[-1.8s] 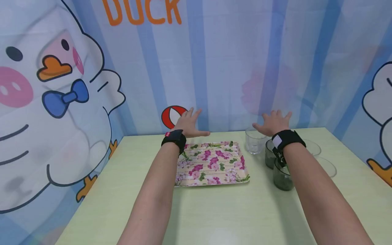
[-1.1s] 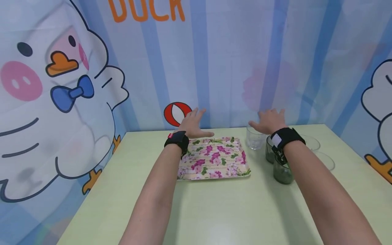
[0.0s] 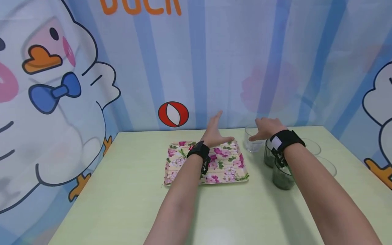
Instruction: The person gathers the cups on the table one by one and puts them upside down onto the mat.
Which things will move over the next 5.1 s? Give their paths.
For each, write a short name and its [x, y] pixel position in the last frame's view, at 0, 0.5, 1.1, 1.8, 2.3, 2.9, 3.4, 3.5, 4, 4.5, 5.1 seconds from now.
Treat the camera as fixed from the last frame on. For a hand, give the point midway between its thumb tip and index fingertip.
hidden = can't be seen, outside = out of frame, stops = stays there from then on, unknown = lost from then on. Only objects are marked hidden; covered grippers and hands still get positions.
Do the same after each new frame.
clear faceted cup: [254, 140] [254, 140] [254, 140] [254, 140] [253, 138] [253, 138] [253, 131] [253, 130] [250, 125] [246, 122] [241, 118]
left hand: [225, 123] [234, 126] [244, 131] [249, 132] [248, 133] [247, 133] [248, 129] [247, 129] [244, 125] [240, 121] [234, 118]
right hand: [248, 130] [250, 131] [251, 132] [252, 130] [251, 130] [249, 129] [249, 125] [248, 125] [246, 118] [243, 113] [240, 107]

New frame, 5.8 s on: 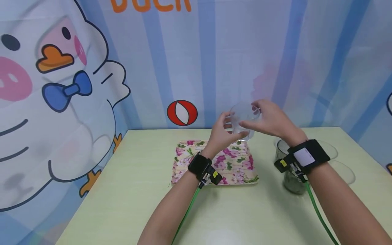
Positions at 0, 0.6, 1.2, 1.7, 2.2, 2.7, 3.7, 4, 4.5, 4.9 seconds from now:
clear faceted cup: [243, 121] [239, 128] [233, 132] [230, 135] [230, 133] [230, 132] [227, 128] [226, 129] [223, 127] [221, 126]
left hand: [236, 122] [231, 129] [225, 131] [223, 134] [222, 132] [223, 132] [220, 131] [220, 130] [218, 129] [216, 128]
right hand: [242, 114] [235, 122] [228, 124] [225, 126] [226, 124] [226, 124] [227, 122] stops

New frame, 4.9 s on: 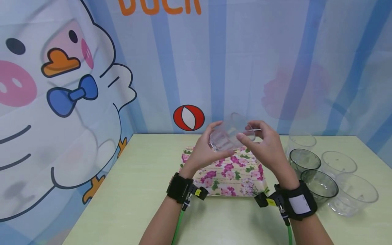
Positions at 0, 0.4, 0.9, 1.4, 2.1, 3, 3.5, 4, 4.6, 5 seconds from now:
clear faceted cup: [230, 133] [228, 131] [226, 130] [224, 129] [224, 129] [224, 130] [223, 131] [221, 132] [221, 134] [220, 136]
left hand: [225, 135] [222, 133] [219, 130] [215, 128] [213, 126] [211, 125] stops
right hand: [239, 129] [239, 128] [237, 128] [236, 129] [235, 129] [238, 126] [236, 127] [234, 129] [230, 133] [228, 135]

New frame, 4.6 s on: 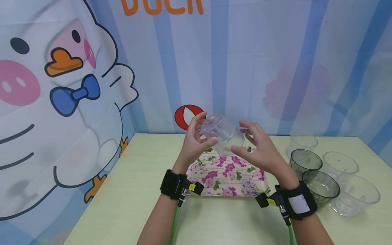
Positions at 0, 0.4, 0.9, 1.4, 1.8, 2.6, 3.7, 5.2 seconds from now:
clear faceted cup: [222, 134] [222, 136] [222, 138] [224, 139] [225, 141] [227, 140] [229, 140] [244, 161]
left hand: [211, 123] [211, 123] [212, 124] [214, 127] [216, 131] [216, 129] [222, 132] [238, 151]
right hand: [232, 133] [229, 135] [228, 136] [225, 138] [223, 140] [224, 140] [228, 139] [240, 154]

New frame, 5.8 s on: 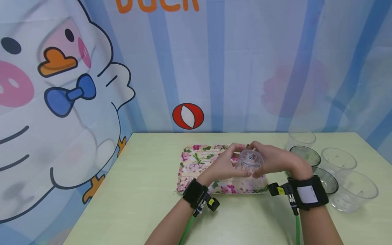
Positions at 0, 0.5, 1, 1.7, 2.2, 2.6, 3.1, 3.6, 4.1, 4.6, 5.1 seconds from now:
left hand: [244, 157] [246, 161] [247, 163] [246, 163] [246, 163] [246, 162] [246, 161] [246, 146] [261, 146] [287, 153] [294, 164]
right hand: [244, 161] [247, 164] [248, 167] [247, 166] [245, 165] [245, 165] [246, 162] [254, 155] [274, 144] [290, 142] [294, 146]

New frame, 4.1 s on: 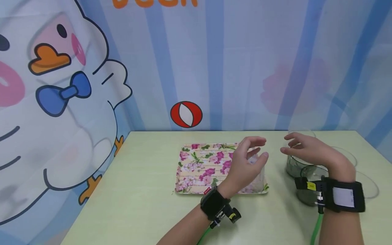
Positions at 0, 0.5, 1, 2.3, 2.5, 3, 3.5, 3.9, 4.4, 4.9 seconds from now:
dark green translucent cup: [301, 164] [301, 164] [301, 164] [301, 164] [305, 160] [303, 154] [304, 150] [304, 148] [307, 147] [306, 143]
left hand: [261, 145] [287, 152] [294, 162] [285, 155] [284, 155] [285, 154] [286, 149] [286, 146] [288, 146] [286, 141]
right hand: [274, 143] [290, 141] [294, 145] [297, 142] [293, 144] [291, 149] [292, 145] [291, 142] [293, 141] [293, 137]

